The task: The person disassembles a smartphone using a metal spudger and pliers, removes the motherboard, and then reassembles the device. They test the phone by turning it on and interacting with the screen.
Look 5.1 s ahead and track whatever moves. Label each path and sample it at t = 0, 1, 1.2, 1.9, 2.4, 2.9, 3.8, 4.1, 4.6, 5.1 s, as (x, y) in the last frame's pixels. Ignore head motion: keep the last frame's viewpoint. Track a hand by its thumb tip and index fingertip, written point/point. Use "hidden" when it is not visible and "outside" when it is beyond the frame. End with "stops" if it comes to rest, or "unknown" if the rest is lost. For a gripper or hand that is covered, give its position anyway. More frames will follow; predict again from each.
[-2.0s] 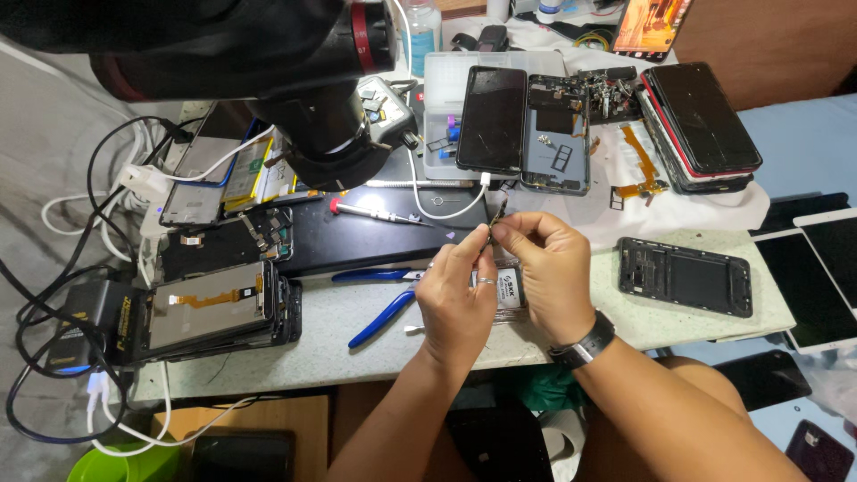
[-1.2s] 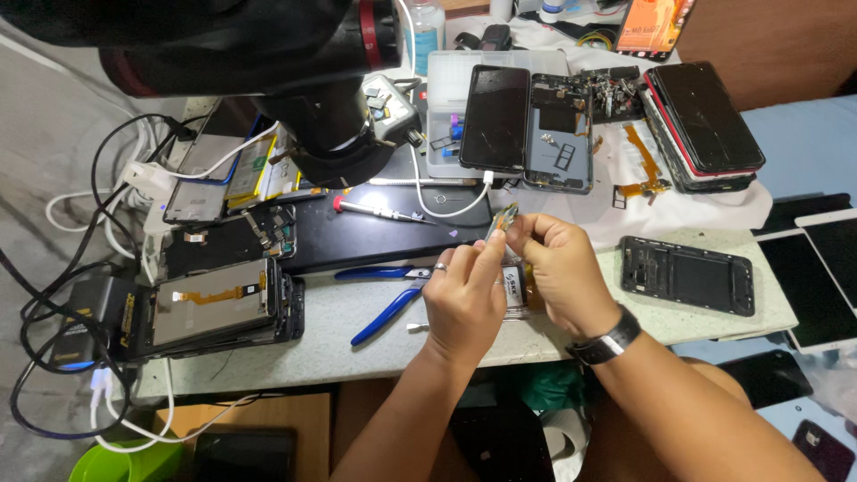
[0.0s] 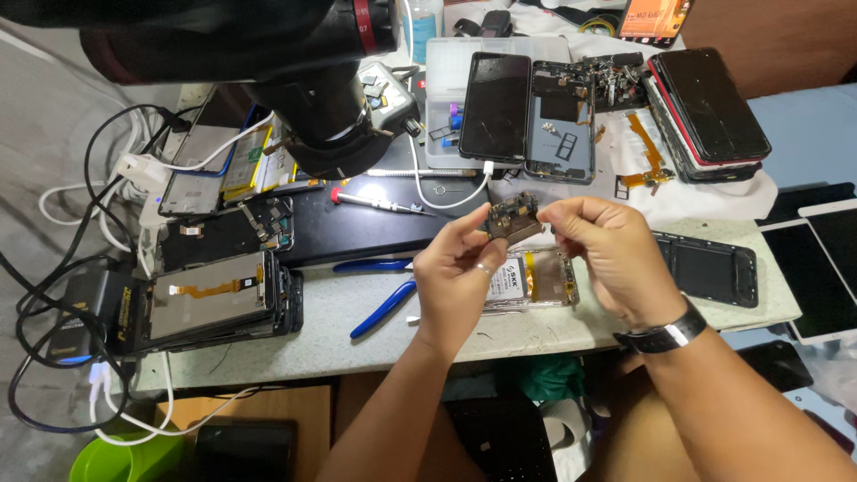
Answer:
small phone motherboard: (513, 220) (520, 239) (521, 242) (518, 234) (506, 232) (507, 226) (507, 227) (508, 226) (517, 238) (557, 273)
left hand: (503, 246)/(488, 206) (511, 255)/(510, 217) (511, 253)/(508, 216) (510, 257)/(509, 217) (508, 245)/(500, 217) (506, 249)/(502, 219) (496, 237)/(483, 207) (497, 238)/(487, 208) (513, 250)/(504, 218) (526, 288)/(550, 261)
right hand: (555, 212)/(546, 217) (535, 234)/(537, 225) (533, 231)/(533, 226) (551, 243)/(534, 229) (530, 240)/(525, 226) (526, 258)/(512, 234) (577, 207)/(560, 213) (571, 208)/(555, 215) (578, 209)/(570, 208) (521, 198)/(510, 187)

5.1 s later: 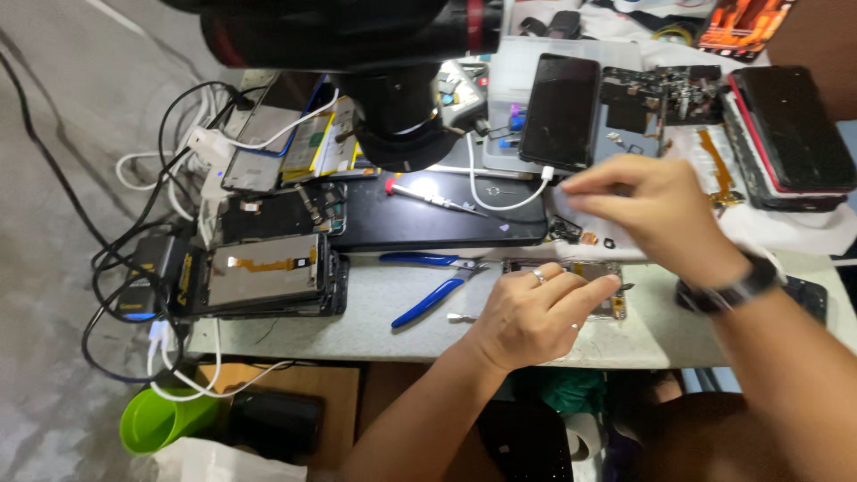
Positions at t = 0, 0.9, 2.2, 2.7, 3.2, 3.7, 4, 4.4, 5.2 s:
small phone motherboard: (619, 287) (603, 280) (606, 250) (605, 250) (610, 251) outside (718, 181) (704, 186) (782, 184)
left hand: (582, 298)/(614, 273) (588, 289)/(605, 268) (577, 278)/(572, 221) (578, 282)/(574, 218) (584, 284)/(577, 217) (574, 263)/(568, 251) (567, 257)/(567, 244) (551, 248)/(556, 242) (652, 246)/(651, 231)
right hand: (585, 205)/(573, 192) (505, 168)/(507, 160) (630, 260)/(624, 236) (631, 257)/(625, 236) (608, 280)/(614, 226) (842, 207)/outside (719, 201)/(737, 155) (704, 205)/(716, 163) (785, 206)/(815, 162)

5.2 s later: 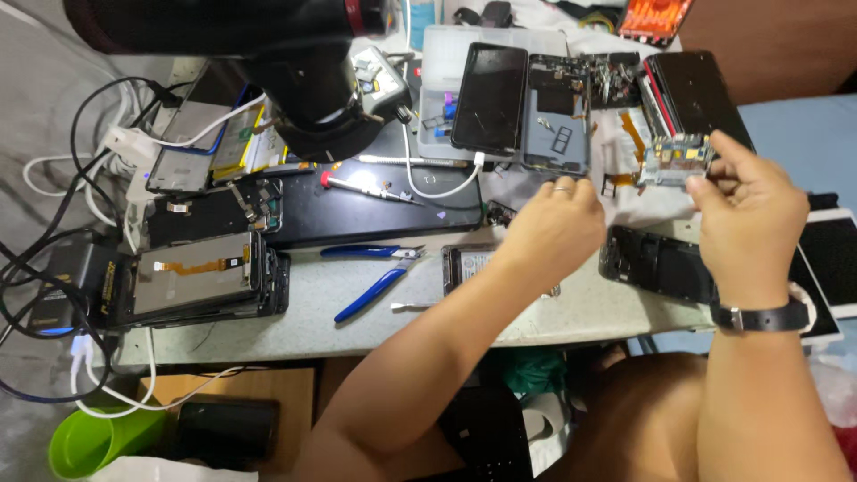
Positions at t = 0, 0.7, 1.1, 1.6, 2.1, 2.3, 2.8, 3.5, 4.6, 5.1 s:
small phone motherboard: (676, 158) (602, 181) (563, 194) stops
left hand: (581, 226)/(581, 212) (510, 214)/(508, 214) (472, 209)/(475, 214) (498, 220)/(495, 220) (509, 222)/(514, 219) (541, 214)/(538, 216) (571, 210)/(564, 211) (519, 247)/(522, 242) (489, 277)/(490, 271) (490, 285)/(492, 276)
right hand: (691, 182)/(712, 140) (622, 193)/(626, 158) (585, 191)/(634, 143) (584, 186)/(623, 151) (627, 190)/(630, 179) (612, 194)/(613, 188) (618, 199)/(620, 198) (621, 206)/(623, 198) (592, 208)/(588, 201) (515, 221)/(519, 217)

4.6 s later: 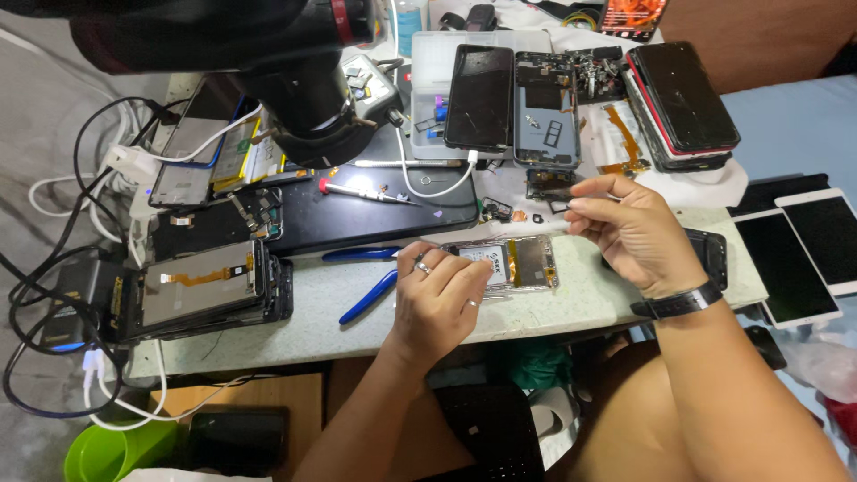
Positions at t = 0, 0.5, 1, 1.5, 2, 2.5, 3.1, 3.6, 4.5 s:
slim metal spudger tool: (493, 297) (493, 297) (493, 297) (493, 297) (493, 297) (493, 297) (493, 297) (477, 300) (437, 298)
left hand: (485, 272)/(485, 266) (487, 279)/(487, 270) (486, 281)/(486, 272) (487, 280)/(487, 272) (486, 279)/(486, 273) (473, 271)/(475, 268) (429, 248)/(426, 248) (438, 298)/(448, 298) (374, 299)/(395, 289)
right hand: (585, 200)/(581, 194) (509, 217)/(513, 212) (603, 162)/(600, 161) (592, 163)/(593, 159) (605, 138)/(613, 145) (643, 73)/(663, 85) (556, 282)/(547, 230) (554, 293)/(544, 232) (557, 299)/(552, 241)

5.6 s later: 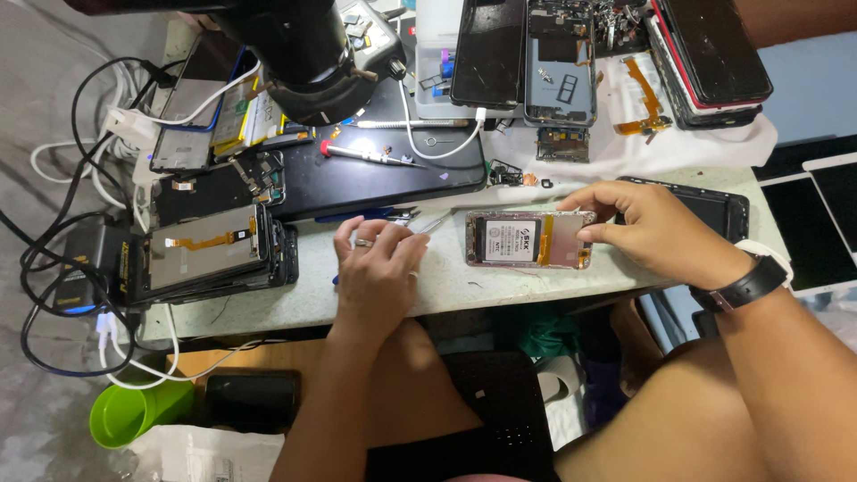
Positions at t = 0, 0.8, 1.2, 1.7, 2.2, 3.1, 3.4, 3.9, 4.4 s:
opened phone with white battery: (529, 240) (541, 229) (538, 227) (505, 197) (524, 205) (704, 225) (733, 160) (726, 33) (720, 35)
slim metal spudger tool: (428, 225) (403, 247) stops
left hand: (416, 252)/(424, 238) (507, 288)/(509, 279) (499, 282)/(502, 279) (459, 256)/(444, 249) (500, 274)/(495, 272) (513, 270)/(503, 264) stops
right hand: (582, 238)/(568, 212) (617, 197)/(607, 172) (606, 205)/(595, 184) (561, 218)/(551, 186) (530, 241)/(514, 216) (731, 273)/(732, 184) (728, 214)/(768, 144) (702, 65)/(776, 31) (692, 74)/(762, 42)

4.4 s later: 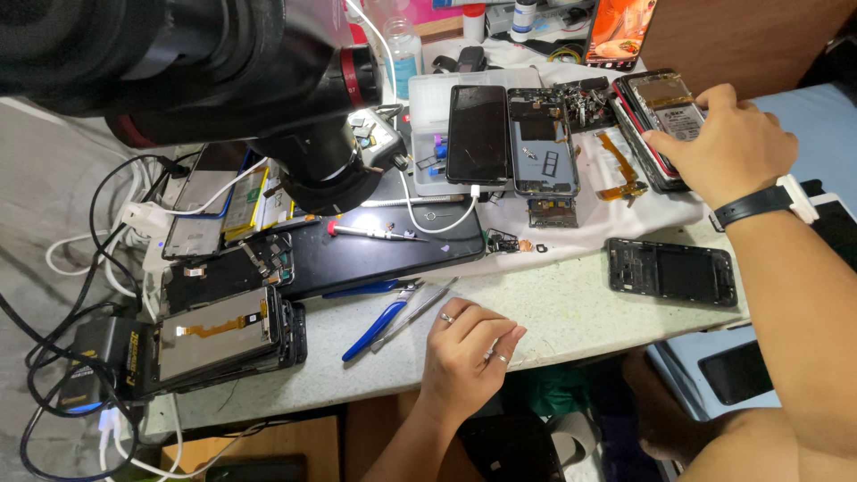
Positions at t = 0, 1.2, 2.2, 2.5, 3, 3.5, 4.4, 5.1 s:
left hand: (524, 330)/(512, 329) (500, 317)/(497, 313) (502, 320)/(506, 315) (502, 321)/(506, 314) (517, 187)/(491, 165) (509, 179)/(480, 144) (504, 181)/(472, 131) (443, 139)/(450, 112)
right hand: (654, 141)/(707, 115) (576, 186)/(572, 166) (592, 185)/(586, 162) (599, 178)/(591, 159) (593, 180)/(585, 159) (593, 178)/(579, 160) (581, 179)/(574, 159) (578, 177)/(570, 158)

